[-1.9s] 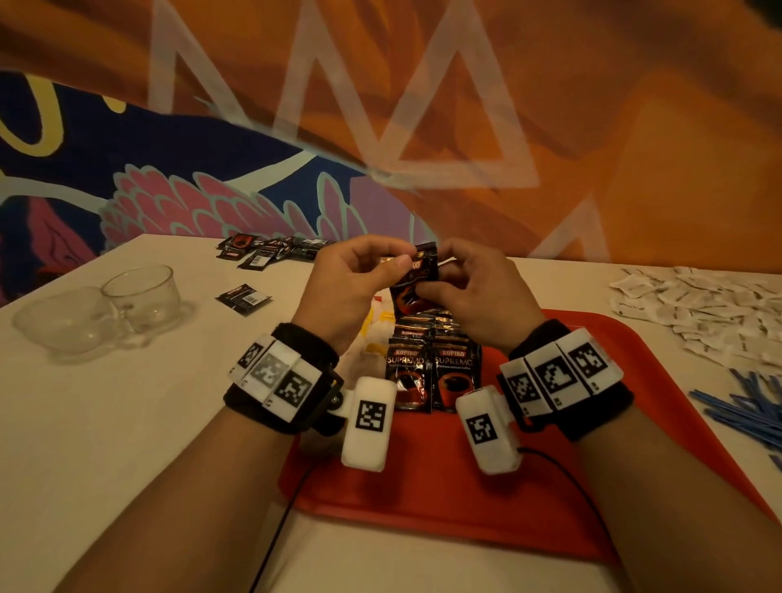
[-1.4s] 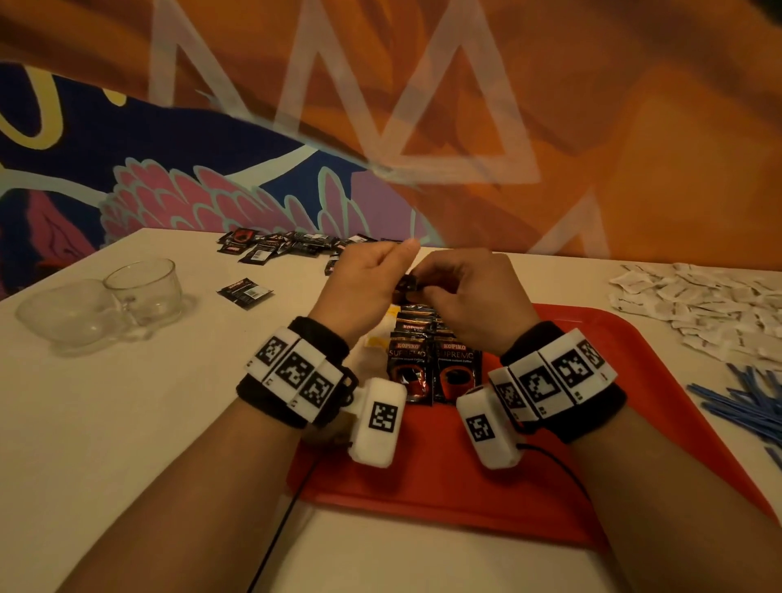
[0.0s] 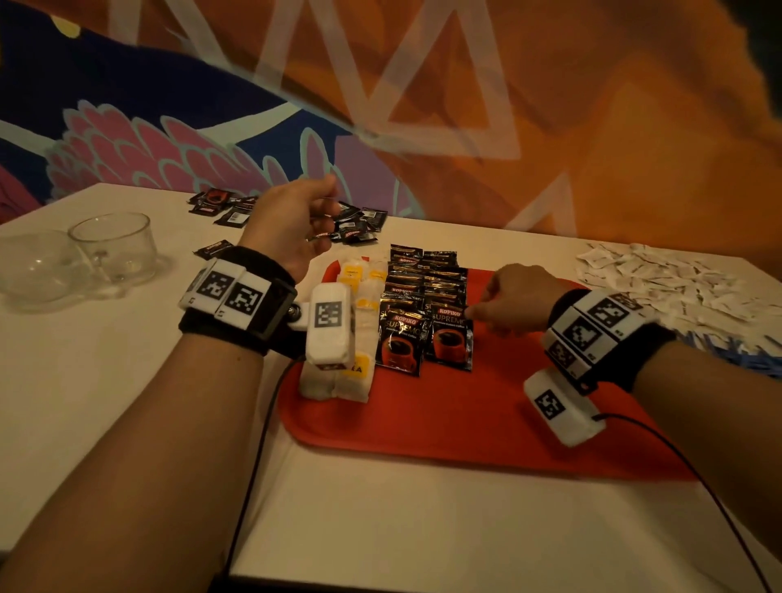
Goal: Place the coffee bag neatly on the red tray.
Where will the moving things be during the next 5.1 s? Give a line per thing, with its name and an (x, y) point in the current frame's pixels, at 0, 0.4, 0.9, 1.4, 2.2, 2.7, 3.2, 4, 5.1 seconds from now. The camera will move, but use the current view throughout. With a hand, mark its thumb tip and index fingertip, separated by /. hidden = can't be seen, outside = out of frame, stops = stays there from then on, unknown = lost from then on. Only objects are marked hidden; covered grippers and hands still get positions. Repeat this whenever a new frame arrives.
bunch of black coffee sachets: (354, 224) (354, 224) (354, 224) (355, 210) (357, 224) (299, 274) (213, 342) (201, 376) (224, 377)
left hand: (334, 177)/(340, 187) (332, 180)/(338, 190) (331, 186)/(339, 197) (342, 213)/(319, 194) (360, 246)/(354, 219) (307, 310)/(315, 272) (227, 337)/(216, 253) (219, 378)/(224, 315) (212, 441)/(225, 348)
right hand: (461, 311)/(482, 318) (463, 300)/(476, 316) (459, 273)/(464, 272) (389, 226)/(404, 225) (406, 225)/(417, 232) (328, 249)/(340, 255) (252, 328)/(261, 299) (234, 377)/(238, 352) (230, 370)/(227, 331)

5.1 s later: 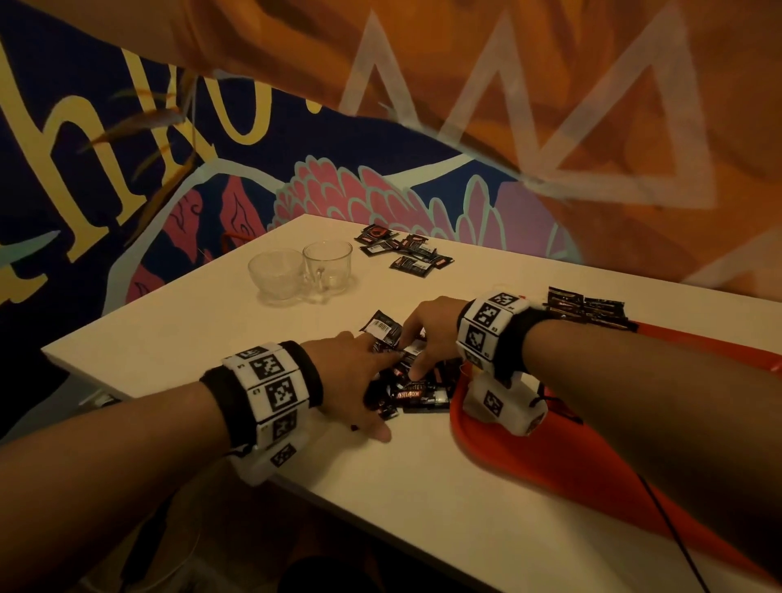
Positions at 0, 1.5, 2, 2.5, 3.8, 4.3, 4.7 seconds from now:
bunch of black coffee sachets: (413, 383) (382, 375) (380, 386) (385, 386) (579, 248) (656, 240) (632, 249)
black coffee sachet with barcode: (382, 328) (382, 328) (370, 327) (381, 334) (625, 223) (718, 220) (679, 234)
left hand: (393, 433)/(401, 358) (338, 389)/(359, 368) (363, 393)/(365, 374) (370, 405)/(327, 402) (553, 216)/(575, 221) (675, 207)/(716, 216) (653, 245)/(699, 241)
right hand: (408, 377)/(403, 344) (409, 326)/(425, 337) (377, 347)/(381, 347) (375, 354)/(390, 329) (584, 249)/(594, 215) (655, 249)/(666, 201) (639, 259)/(677, 187)

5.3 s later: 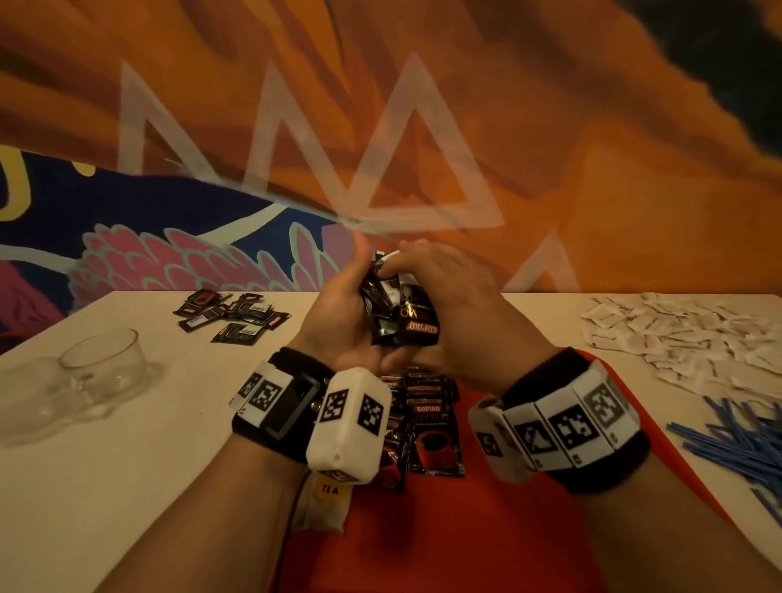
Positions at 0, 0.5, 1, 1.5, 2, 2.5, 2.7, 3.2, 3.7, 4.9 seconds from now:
bunch of black coffee sachets: (398, 306) (399, 286) (392, 306) (400, 309) (411, 309) (412, 303) (411, 300) (412, 299) (419, 307) (378, 284)
left hand: (385, 226)/(443, 253) (390, 242)/(438, 246) (418, 301)/(440, 293) (412, 257)/(445, 274) (410, 280)/(440, 270) (421, 274)/(453, 271) (436, 286)/(460, 282) (420, 269)/(456, 272) (430, 277)/(471, 291) (366, 223)/(401, 236)
right hand: (385, 361)/(382, 269) (371, 350)/(398, 251) (377, 387)/(384, 240) (381, 360)/(388, 256) (388, 375)/(379, 266) (395, 351)/(386, 247) (391, 365)/(393, 236) (397, 344)/(386, 243) (402, 351)/(386, 261) (383, 321)/(377, 265)

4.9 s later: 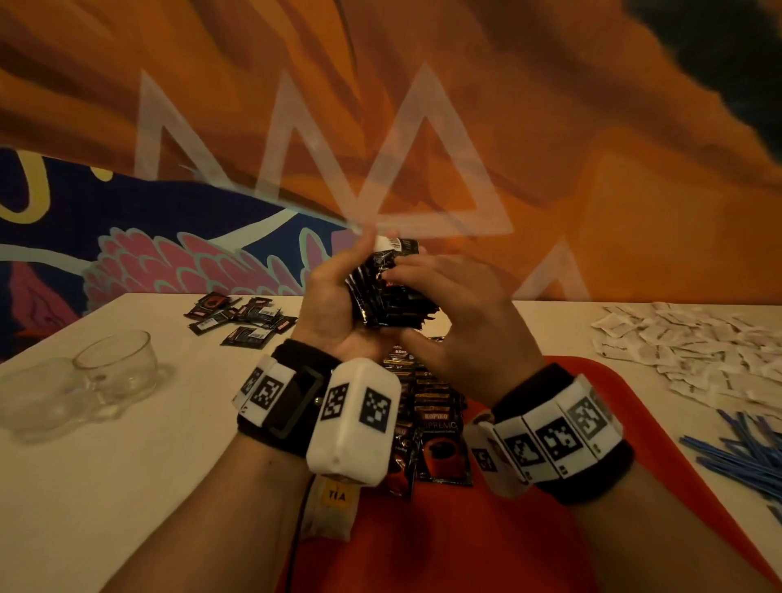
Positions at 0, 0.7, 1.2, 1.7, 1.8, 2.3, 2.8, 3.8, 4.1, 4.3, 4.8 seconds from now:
bunch of black coffee sachets: (389, 291) (391, 316) (386, 320) (371, 312) (369, 311) (327, 360) (317, 420) (376, 400) (351, 352) (348, 340) (363, 349)
black coffee sachet: hidden (443, 262) (434, 295) (434, 295) (429, 298) (392, 346) (462, 461) (439, 471) (435, 491) stops
left hand: (378, 230)/(411, 244) (414, 278)/(414, 274) (429, 289)/(446, 295) (409, 267)/(409, 269) (403, 268)/(403, 272) (396, 304)/(386, 325) (356, 392)/(386, 390) (380, 430)/(389, 385) (385, 327)/(389, 289) (382, 300)/(397, 307) (391, 310)/(387, 308)
right hand: (393, 328)/(388, 272) (449, 279)/(452, 263) (450, 291)/(432, 277) (433, 308)/(429, 285) (429, 309)/(423, 292) (408, 359)/(401, 347) (482, 464)/(486, 457) (452, 449)/(470, 457) (398, 371)/(422, 375) (355, 364)/(407, 343) (388, 350)/(396, 332)

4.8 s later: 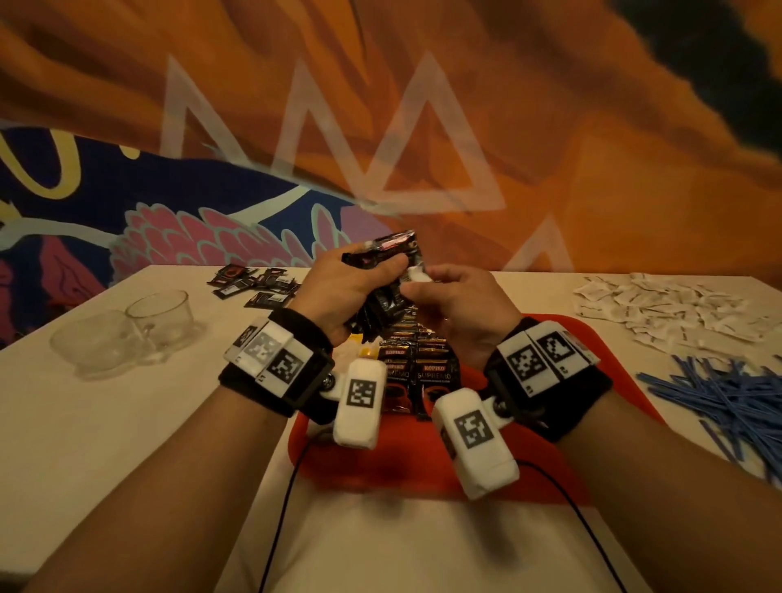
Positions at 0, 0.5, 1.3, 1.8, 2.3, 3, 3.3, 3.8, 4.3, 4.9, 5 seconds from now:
bunch of black coffee sachets: (379, 290) (358, 292) (327, 317) (307, 322) (302, 333) (324, 321) (320, 316) (318, 317) (324, 322) (341, 328) (342, 327)
black coffee sachet: (396, 248) (384, 263) (372, 304) (398, 378) (393, 392) (392, 414) (379, 411) (386, 407) (384, 402) (392, 398) (392, 398)
black coffee sachet: hidden hidden hidden hidden hidden hidden hidden hidden hidden (344, 280) (360, 280)
left hand: (401, 258)/(398, 258) (377, 238)/(386, 252) (377, 252)/(369, 280) (342, 265)/(340, 289) (334, 280)/(333, 300) (332, 307)/(342, 275) (329, 300)/(339, 267) (327, 302)/(339, 269) (338, 307)/(349, 288) (355, 290)/(361, 286) (368, 287)/(372, 282)
right hand: (399, 290)/(404, 277) (411, 289)/(391, 267) (418, 329)/(398, 305) (409, 370)/(418, 377) (408, 384)/(414, 395) (391, 412)/(388, 390) (403, 441)/(394, 418) (390, 432)/(381, 395) (387, 422)/(379, 379) (376, 303)/(385, 310) (365, 310)/(377, 305)

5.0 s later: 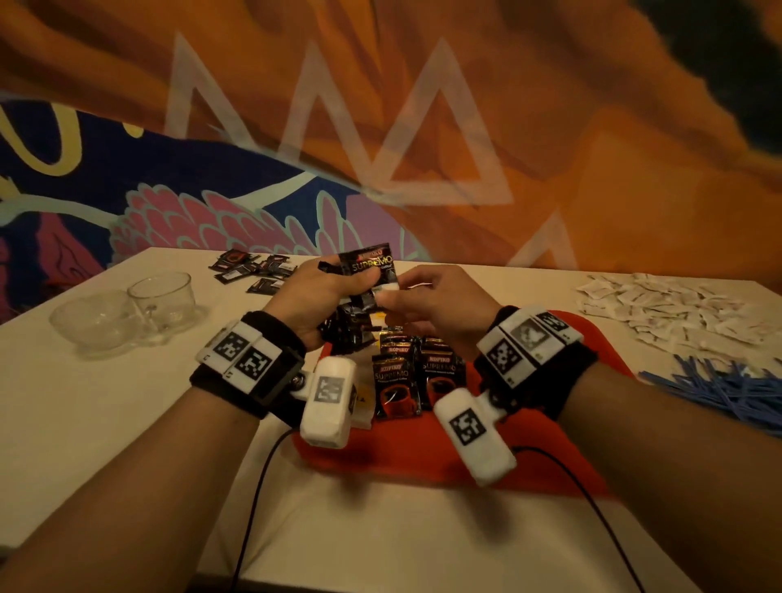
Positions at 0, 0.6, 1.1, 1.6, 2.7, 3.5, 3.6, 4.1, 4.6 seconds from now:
bunch of black coffee sachets: (349, 313) (353, 303) (376, 300) (402, 386) hidden (274, 362) (276, 365) (281, 318) (370, 274)
black coffee sachet: (369, 267) (383, 262) (439, 359) (441, 384) (440, 390) (436, 380) stops
left hand: (377, 274)/(381, 269) (376, 256)/(379, 256) (399, 328)/(384, 319) (393, 404)/(401, 376) (387, 389)/(404, 354) (314, 339)/(326, 324) (314, 349)/(321, 336) (323, 299)/(324, 296) (378, 260)/(380, 224)
right hand: (373, 297)/(385, 293) (383, 315)/(391, 293) (448, 350)/(457, 346) (452, 377)/(465, 369) (443, 370)/(464, 340) (492, 373)/(497, 362) (493, 385)/(498, 367) (481, 370)/(481, 343) (454, 270)/(455, 268)

